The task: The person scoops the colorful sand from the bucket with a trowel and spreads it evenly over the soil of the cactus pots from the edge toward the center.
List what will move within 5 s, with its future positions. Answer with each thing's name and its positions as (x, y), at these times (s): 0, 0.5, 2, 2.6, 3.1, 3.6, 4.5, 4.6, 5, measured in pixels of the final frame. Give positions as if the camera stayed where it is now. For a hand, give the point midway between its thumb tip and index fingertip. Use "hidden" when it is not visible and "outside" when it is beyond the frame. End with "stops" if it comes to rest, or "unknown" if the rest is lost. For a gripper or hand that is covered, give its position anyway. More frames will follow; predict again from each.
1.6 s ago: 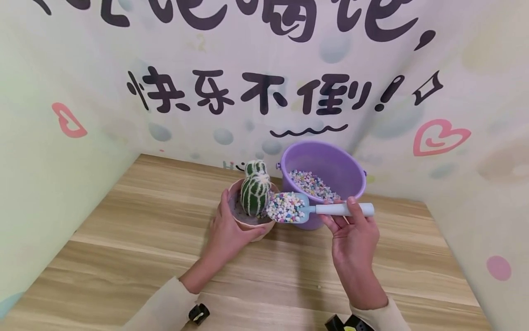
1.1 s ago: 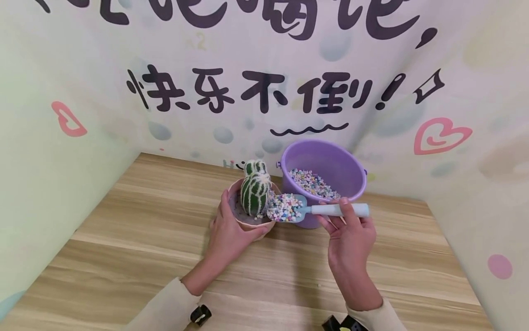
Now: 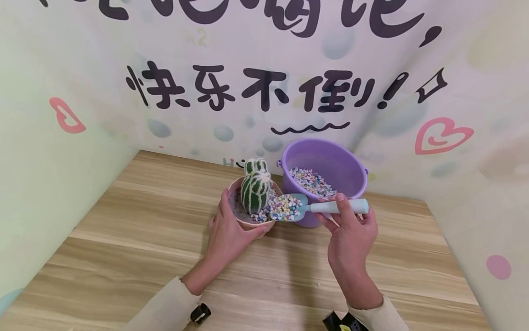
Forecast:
light blue trowel: (306, 208) (308, 208) (307, 212) (305, 212) (302, 210) (300, 209) (339, 172) (342, 168) (344, 161)
right hand: (340, 195) (342, 195) (341, 193) (338, 192) (334, 191) (332, 184) (378, 145) (381, 141) (376, 132)

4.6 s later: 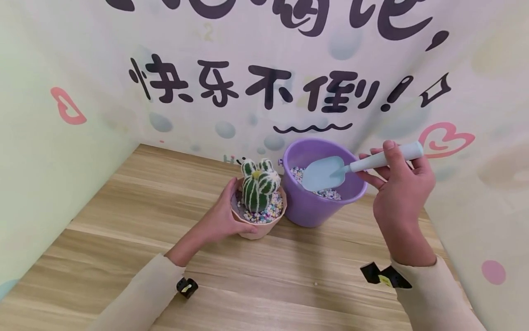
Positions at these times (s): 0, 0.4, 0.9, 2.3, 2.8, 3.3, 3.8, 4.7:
light blue trowel: (345, 169) (347, 162) (342, 154) (321, 156) (321, 158) (321, 157) (321, 158) (322, 170)
right hand: (386, 144) (380, 134) (367, 128) (330, 136) (331, 141) stops

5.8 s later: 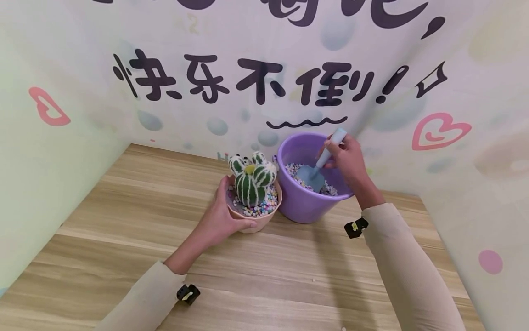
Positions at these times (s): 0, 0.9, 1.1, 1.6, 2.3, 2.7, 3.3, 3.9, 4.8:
light blue trowel: (317, 168) (316, 170) (316, 170) (316, 171) (315, 171) (316, 170) (318, 163) (323, 156) (333, 144)
right hand: (325, 140) (324, 144) (324, 143) (328, 141) (326, 143) (328, 142) (334, 140) (344, 136) (360, 135)

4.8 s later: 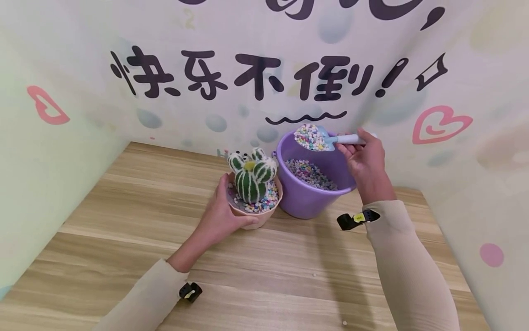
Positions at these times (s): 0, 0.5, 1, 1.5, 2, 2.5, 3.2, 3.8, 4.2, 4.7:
light blue trowel: (332, 140) (338, 140) (342, 149) (340, 161) (336, 167) (333, 177) (327, 193) (322, 203) (318, 205) (314, 207)
right hand: (359, 130) (367, 130) (375, 137) (372, 145) (369, 153) (366, 162) (359, 179) (354, 187) (351, 191) (346, 195)

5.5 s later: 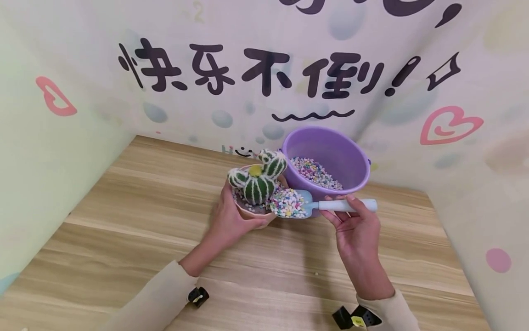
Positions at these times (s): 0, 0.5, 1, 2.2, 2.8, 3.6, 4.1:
right hand: (346, 195) (343, 192) (344, 189) (344, 184) (347, 183) (346, 176) (341, 176)

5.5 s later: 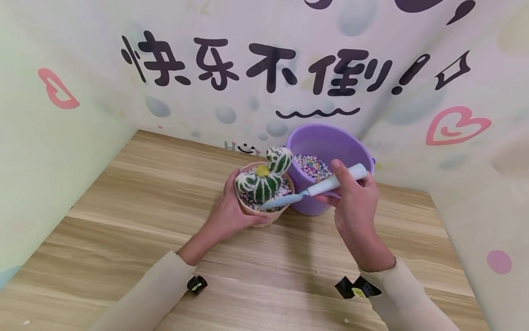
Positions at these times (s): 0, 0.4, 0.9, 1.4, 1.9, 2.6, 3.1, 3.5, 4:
light blue trowel: (304, 194) (306, 190) (310, 191) (310, 188) (328, 170) (354, 143) (350, 140) (343, 141) (332, 145)
right hand: (337, 162) (339, 160) (339, 161) (335, 154) (358, 135) (394, 109) (384, 109) (372, 113) (359, 120)

